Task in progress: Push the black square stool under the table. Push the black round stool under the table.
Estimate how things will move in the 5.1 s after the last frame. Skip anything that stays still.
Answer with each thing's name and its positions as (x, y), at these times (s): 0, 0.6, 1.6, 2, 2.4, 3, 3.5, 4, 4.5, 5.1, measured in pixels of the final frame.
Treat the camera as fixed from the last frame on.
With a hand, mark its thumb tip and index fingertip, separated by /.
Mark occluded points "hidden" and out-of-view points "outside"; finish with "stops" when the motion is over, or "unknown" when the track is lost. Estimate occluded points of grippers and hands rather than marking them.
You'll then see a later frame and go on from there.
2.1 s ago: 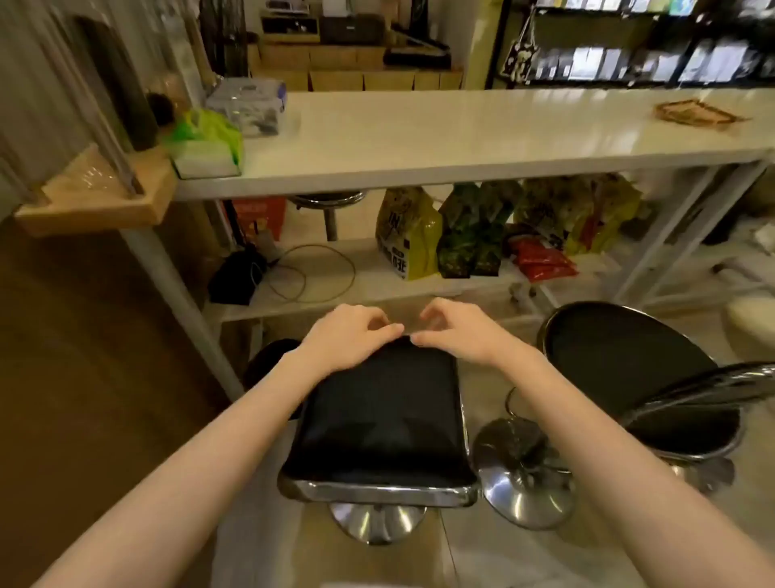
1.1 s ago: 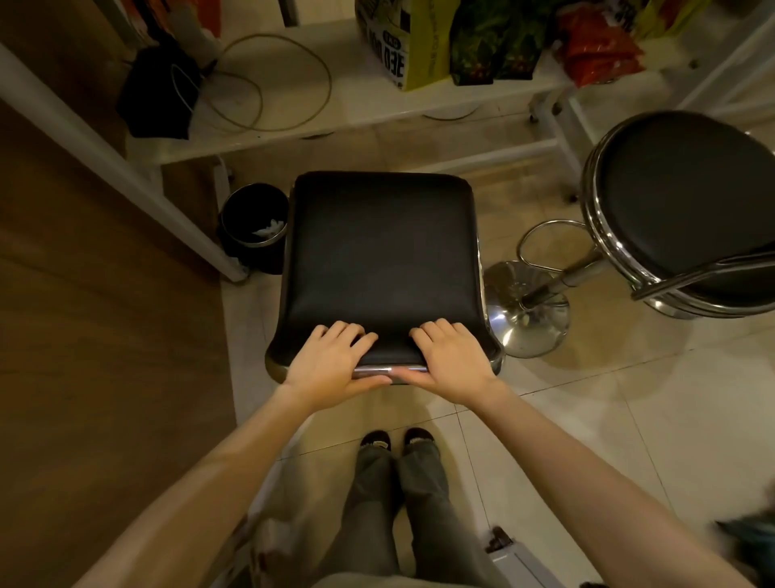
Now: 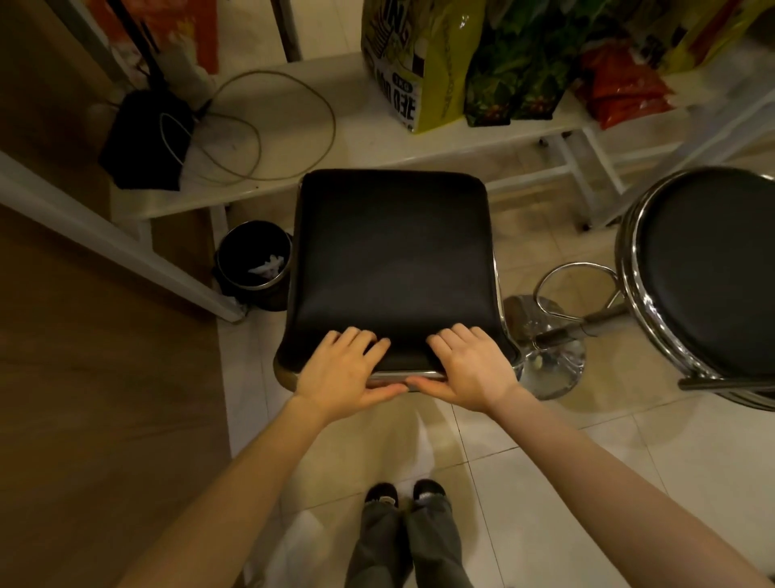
black square stool: (394, 269) (402, 264) (406, 256) (408, 250) stops
black round stool with chrome backrest: (712, 279) (712, 279) (712, 279) (712, 279) (712, 279) (700, 288) (686, 287) (692, 291) (698, 289) (698, 263)
left hand: (404, 380)/(380, 341) (426, 367)/(397, 334) (469, 347)/(435, 298) (692, 279)/(654, 218) outside outside outside outside outside outside
right hand: (406, 369)/(434, 349) (428, 360)/(451, 336) (473, 351)/(478, 303) (683, 295)/(694, 250) outside outside outside outside outside outside

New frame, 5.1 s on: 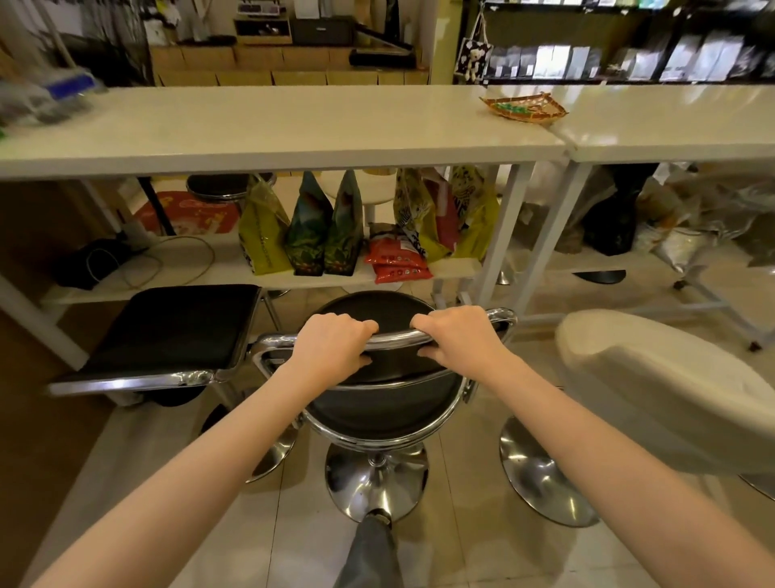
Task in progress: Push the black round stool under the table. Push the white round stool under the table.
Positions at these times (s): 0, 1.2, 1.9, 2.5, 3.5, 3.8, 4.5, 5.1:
black round stool with chrome backrest: (380, 370) (371, 305) (371, 295) (370, 293) (402, 289) stops
left hand: (374, 345)/(371, 323) (366, 250)/(363, 230) (365, 236)/(364, 222) (366, 241)/(363, 225) (740, 369)/(719, 304) outside (772, 454)/(762, 402) outside/(766, 408)
right hand: (413, 343)/(416, 324) (391, 249)/(394, 232) (404, 258)/(404, 234) (389, 237)/(388, 220) (714, 352)/(756, 289) outside outside outside

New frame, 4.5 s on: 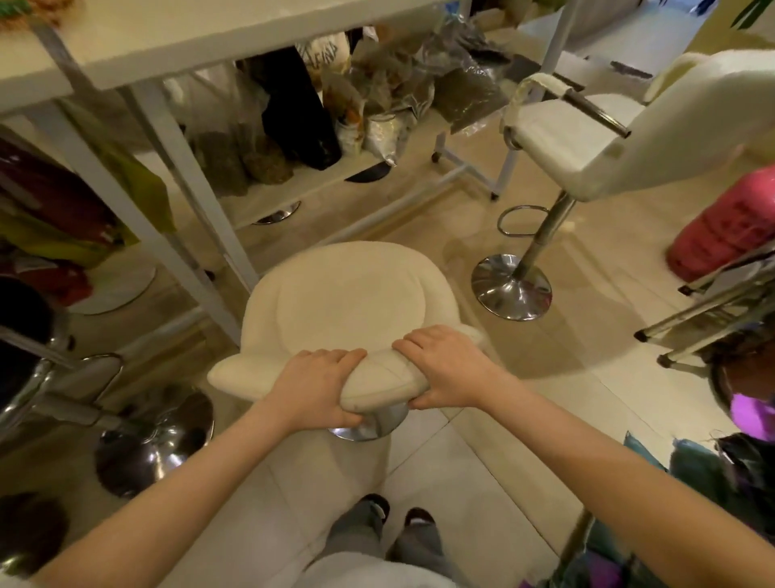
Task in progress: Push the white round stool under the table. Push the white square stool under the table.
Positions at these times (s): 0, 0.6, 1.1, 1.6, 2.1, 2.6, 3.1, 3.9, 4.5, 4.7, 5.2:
white round stool: (351, 321) (345, 314) (334, 294) (327, 269) (324, 257) (322, 257) (321, 255) (322, 255) (320, 261) (320, 246) (320, 246)
left hand: (365, 417)/(367, 350) (377, 410)/(369, 356) (355, 367)/(335, 328) (333, 305)/(317, 275) (334, 283)/(318, 256) (338, 278)/(319, 252) (356, 267)/(329, 249) (398, 252)/(361, 244) (433, 198)/(382, 172) (481, 144)/(442, 121) (718, 60)/(688, 31)
right hand: (410, 404)/(400, 349) (414, 402)/(405, 354) (394, 357)/(385, 316) (363, 301)/(354, 261) (363, 278)/(354, 243) (365, 271)/(354, 237) (388, 267)/(375, 235) (420, 245)/(394, 218) (428, 220)/(396, 167) (465, 180)/(448, 118) (681, 84)/(703, 11)

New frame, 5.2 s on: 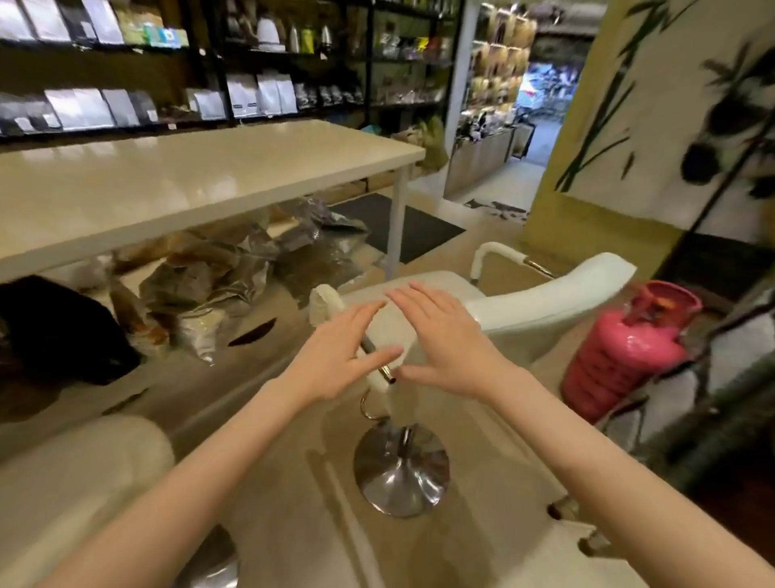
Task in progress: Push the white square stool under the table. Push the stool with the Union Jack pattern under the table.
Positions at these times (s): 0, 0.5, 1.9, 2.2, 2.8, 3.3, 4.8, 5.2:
white square stool with armrests: (472, 321) (456, 336) (468, 331) (466, 329) (402, 300) (370, 286) stops
left hand: (409, 347)/(389, 295) (561, 307)/(534, 263) (602, 314)/(538, 293) (603, 309)/(532, 288) (501, 267)/(452, 254) (453, 237)/(405, 235) (457, 232)/(412, 229) (460, 199)/(409, 205)
right hand: (388, 363)/(386, 284) (559, 317)/(564, 253) (601, 308)/(560, 288) (601, 301)/(557, 284) (500, 260)/(477, 251) (442, 241)/(431, 229) (455, 232)/(434, 222) (460, 199)/(431, 184)

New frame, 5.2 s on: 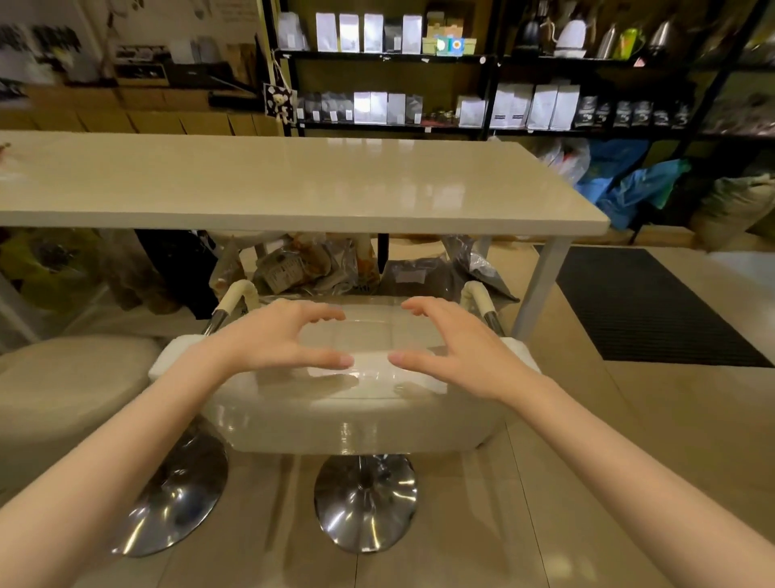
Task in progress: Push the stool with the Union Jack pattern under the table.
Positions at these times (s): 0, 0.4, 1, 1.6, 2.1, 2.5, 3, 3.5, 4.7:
Union Jack stool: hidden hidden hidden hidden (425, 178) (425, 178) (425, 178) (416, 166) (401, 174)
left hand: (354, 359)/(354, 312) (548, 277)/(530, 230) outside/(757, 144) (714, 131)/(702, 120) (614, 116)/(600, 108) (543, 119)/(529, 115) (466, 132)/(453, 131) (442, 144)/(424, 159) (428, 171)/(424, 174)
right hand: (386, 356)/(398, 297) (562, 281)/(583, 233) outside (722, 131)/(733, 111) (617, 119)/(614, 104) (547, 121)/(539, 109) (470, 130)/(458, 121) (437, 156)/(422, 153) (428, 169)/(413, 171)

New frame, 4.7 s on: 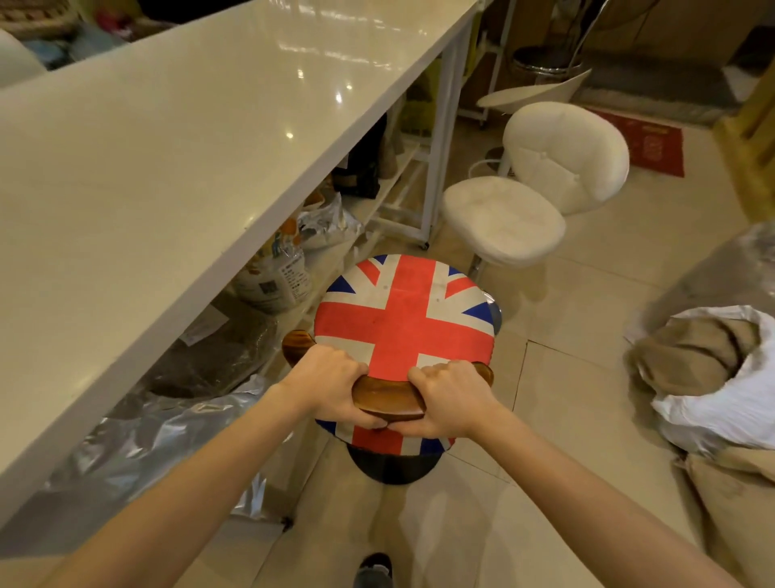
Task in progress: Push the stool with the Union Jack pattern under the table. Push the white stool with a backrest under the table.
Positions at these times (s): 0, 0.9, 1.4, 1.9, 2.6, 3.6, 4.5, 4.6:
Union Jack stool: (400, 339) (354, 302) (385, 294) (408, 284) (416, 280) (467, 228) hidden hidden
left hand: (387, 421)/(354, 388) (361, 371)/(321, 357) (437, 346)/(388, 355) (473, 320)/(421, 335) (477, 299)/(432, 313) (614, 167)/(572, 135) (644, 117)/(609, 109) (643, 116)/(607, 110)
right hand: (387, 418)/(412, 379) (362, 374)/(378, 339) (434, 349)/(427, 318) (464, 325)/(443, 299) (477, 304)/(459, 278) (594, 181)/(588, 135) (634, 114)/(627, 94) (635, 109)/(626, 92)

